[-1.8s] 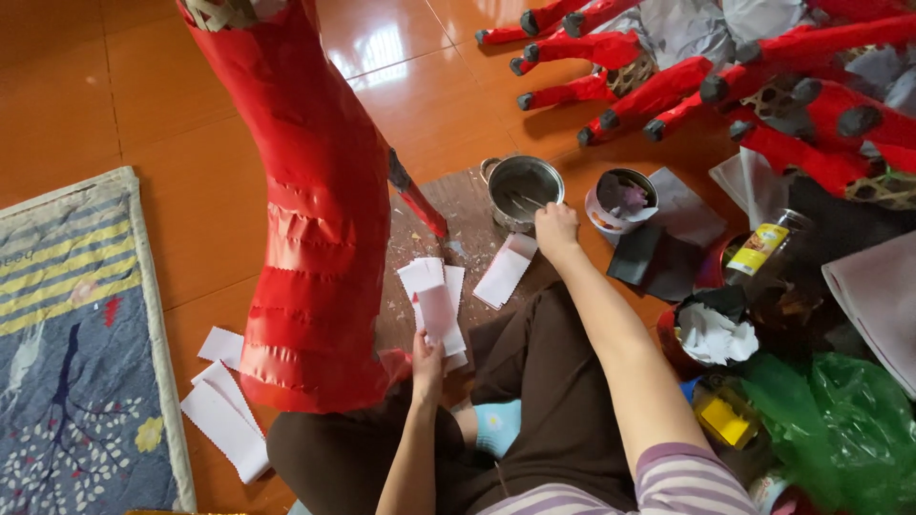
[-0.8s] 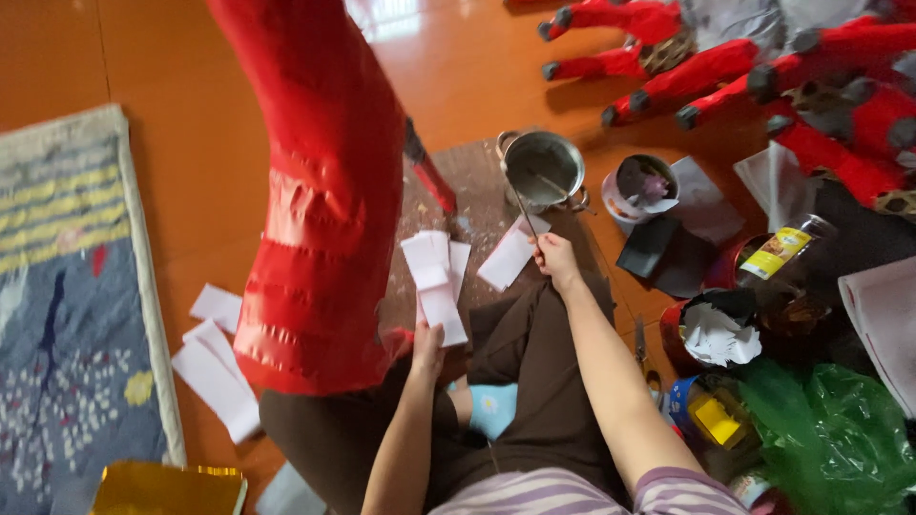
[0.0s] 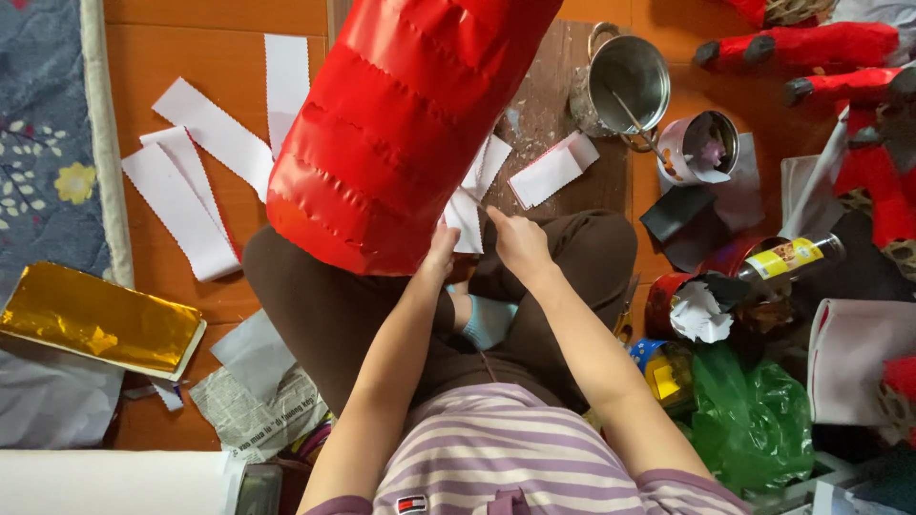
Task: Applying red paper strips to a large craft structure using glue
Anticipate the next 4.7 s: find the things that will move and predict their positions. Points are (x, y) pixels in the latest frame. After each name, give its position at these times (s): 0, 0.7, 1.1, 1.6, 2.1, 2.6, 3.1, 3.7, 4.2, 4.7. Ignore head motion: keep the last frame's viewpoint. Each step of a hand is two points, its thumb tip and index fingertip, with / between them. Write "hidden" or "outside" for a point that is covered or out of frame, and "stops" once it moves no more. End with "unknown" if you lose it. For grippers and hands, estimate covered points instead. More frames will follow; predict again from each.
thin glue applicator stick: (481, 205) (500, 276) (526, 239) (516, 193) (679, 119) (811, 138) stops
red paper strip with white back: (462, 219) (465, 218) (465, 219) (457, 217) (467, 205) (490, 172) (498, 196) (712, 86) outside outside
left hand: (462, 229)/(444, 209) (455, 218)/(449, 216) (462, 217)/(452, 217) (451, 225)/(444, 224) (457, 220)/(464, 219) (479, 190)/(458, 164) (464, 217)/(434, 177) (517, 175)/(535, 139) outside outside
right hand: (507, 226)/(486, 209) (524, 314)/(512, 291) (549, 286)/(539, 264) (508, 238)/(497, 216) (640, 142)/(629, 126) (508, 259)/(514, 227) (549, 205)/(551, 201) (799, 14)/(762, 19) outside outside

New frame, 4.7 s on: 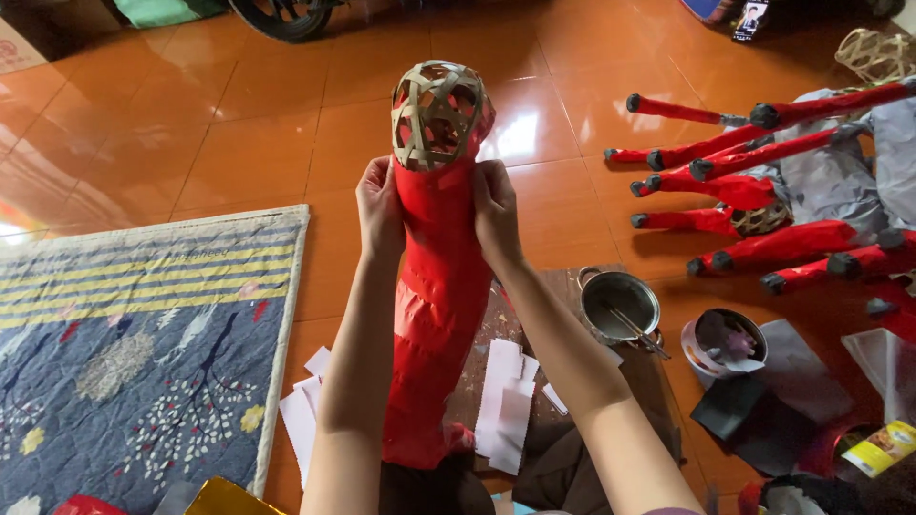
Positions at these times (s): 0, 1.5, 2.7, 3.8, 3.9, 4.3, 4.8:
thin glue applicator stick: (634, 329) (634, 329) (573, 354) (466, 392) (469, 405) (495, 454) (500, 419)
red paper strip with white back: (512, 422) (500, 412) (487, 415) (481, 440) (483, 441) (483, 428) (482, 438)
left hand: (394, 153)/(404, 163) (528, 445)/(527, 423) (485, 420)/(466, 419) (490, 459)/(484, 459) (488, 462)/(481, 456) (479, 434)/(477, 441) (482, 447)/(477, 457)
right hand: (478, 169)/(471, 179) (522, 435)/(517, 433) (589, 400)/(591, 392) (496, 428)/(482, 407) (507, 451)/(491, 424) (543, 504)/(529, 488) (544, 471)/(533, 451)

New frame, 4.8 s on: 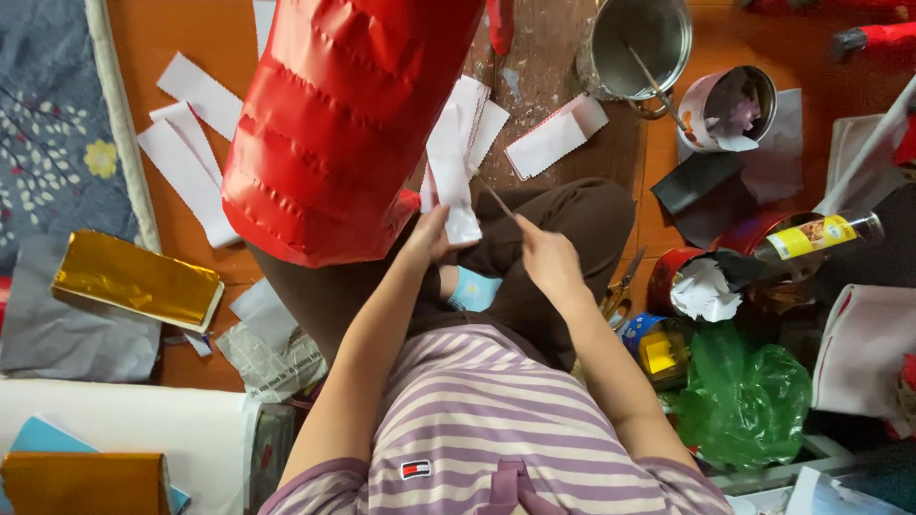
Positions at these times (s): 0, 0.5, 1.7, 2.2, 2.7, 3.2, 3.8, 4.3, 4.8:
large red paper-covered bamboo horse: (358, 86) (358, 86) (358, 86) (358, 86) (358, 86) (358, 86) outside outside (772, 30)
thin glue applicator stick: (497, 199) (479, 143) (690, 85) stops
red paper strip with white back: (454, 193) (454, 182) (532, 187) outside outside outside outside outside hidden
left hand: (453, 202)/(443, 206) (452, 210)/(451, 211) (518, 182)/(516, 179) unknown
right hand: (529, 243)/(518, 219) (503, 190)/(490, 162) (528, 191)/(529, 152) outside outside unknown

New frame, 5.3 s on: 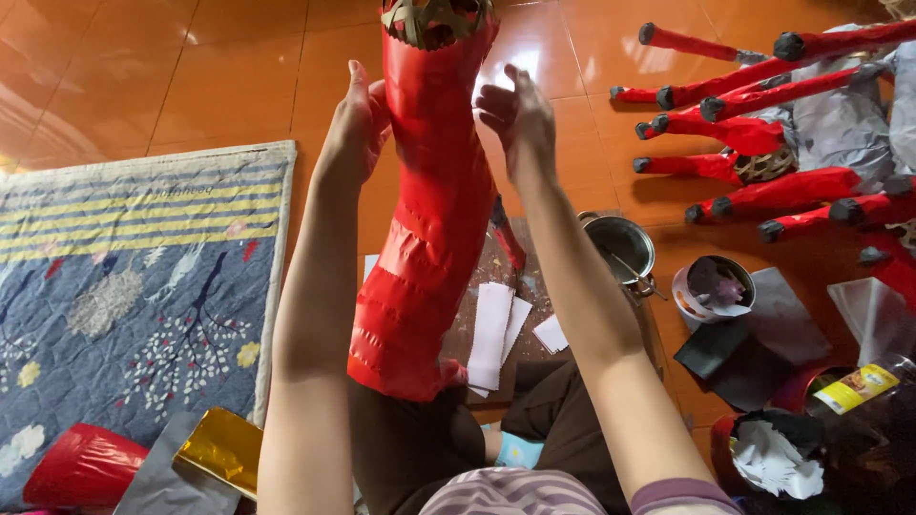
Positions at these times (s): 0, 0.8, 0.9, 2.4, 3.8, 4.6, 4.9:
thin glue applicator stick: (627, 272) (627, 272) (627, 272) (586, 287) (482, 349) (507, 414) (508, 420)
red paper strip with white back: (490, 336) (490, 336) (490, 336) (490, 367) (490, 394) stops
left hand: (352, 61)/(404, 98) (382, 208)/(406, 195) (520, 353)/(527, 352) (490, 398)/(481, 385) (485, 405)/(482, 398) stops
right hand: (521, 64)/(505, 49) (523, 244)/(517, 233) (515, 368)/(520, 366) (604, 327)/(607, 318) (522, 383)/(508, 375) (551, 465)/(537, 447) (551, 473)/(541, 455)

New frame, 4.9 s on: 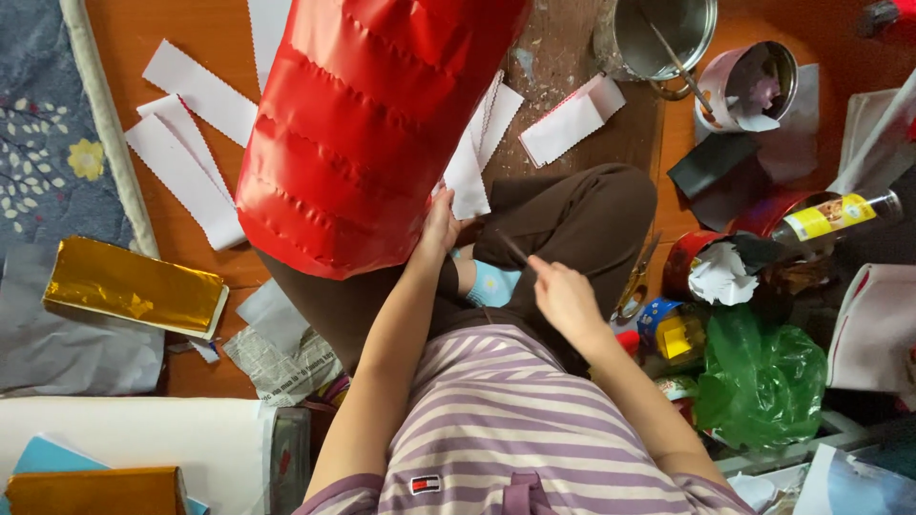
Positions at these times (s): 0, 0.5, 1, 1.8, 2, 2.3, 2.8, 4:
thin glue applicator stick: (514, 248) (479, 139) (504, 139) (776, 105) stops
red paper strip with white back: (464, 179) (459, 174) (466, 163) (488, 166) (516, 181) (556, 171) (575, 219) hidden
left hand: (450, 184)/(442, 179) (453, 194)/(452, 191) (461, 187)/(456, 187) (479, 188)/(479, 156) (486, 174)/(506, 166) (501, 162)/(519, 150) (548, 237)/(551, 231) unknown
right hand: (540, 281)/(527, 260) (493, 174)/(482, 160) (505, 172)/(492, 159) (626, 115)/(640, 94) (566, 201)/(561, 191) (575, 196)/(582, 198) (562, 222)/(583, 184) unknown

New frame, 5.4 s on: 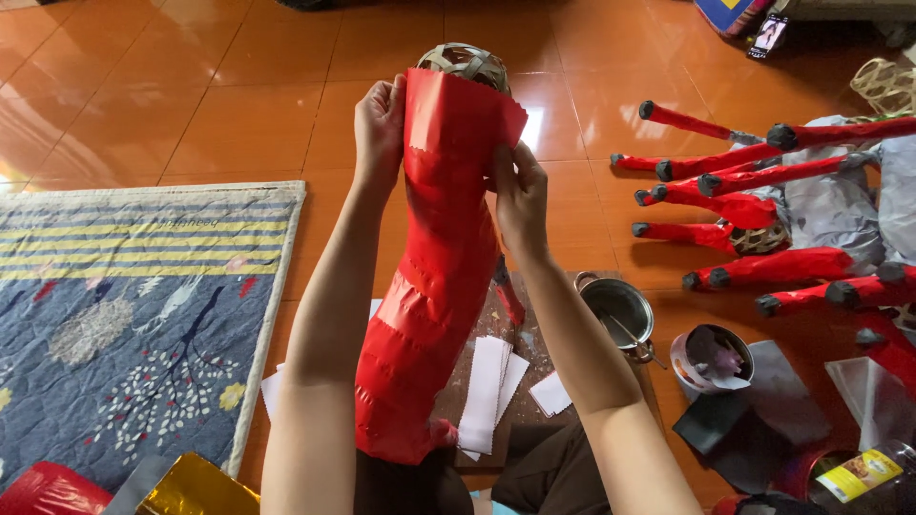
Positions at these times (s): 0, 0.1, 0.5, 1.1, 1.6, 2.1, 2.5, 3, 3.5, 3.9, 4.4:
large red paper-covered bamboo horse: (444, 265) (444, 265) (444, 265) (445, 265) (453, 264) (454, 250) (456, 259) (450, 260) (448, 275) (453, 279) (466, 256)
left hand: (402, 78)/(413, 101) (404, 83)/(413, 103) (416, 99)/(421, 93) (419, 105)/(428, 107) (422, 118)/(438, 121) (386, 120)/(435, 124) (401, 121)/(438, 124) (399, 119)/(439, 114) (296, 336)/(310, 333) (423, 502)/(418, 476) (450, 459)/(452, 443)
right hand: (499, 150)/(487, 133) (499, 152)/(484, 138) (493, 151)/(486, 163) (518, 144)/(531, 117) (521, 114)/(529, 106) (509, 173)/(517, 144) (475, 173)/(488, 140) (477, 171)/(473, 153) (515, 278)/(506, 251) (508, 299)/(506, 283) (522, 297)/(519, 287)

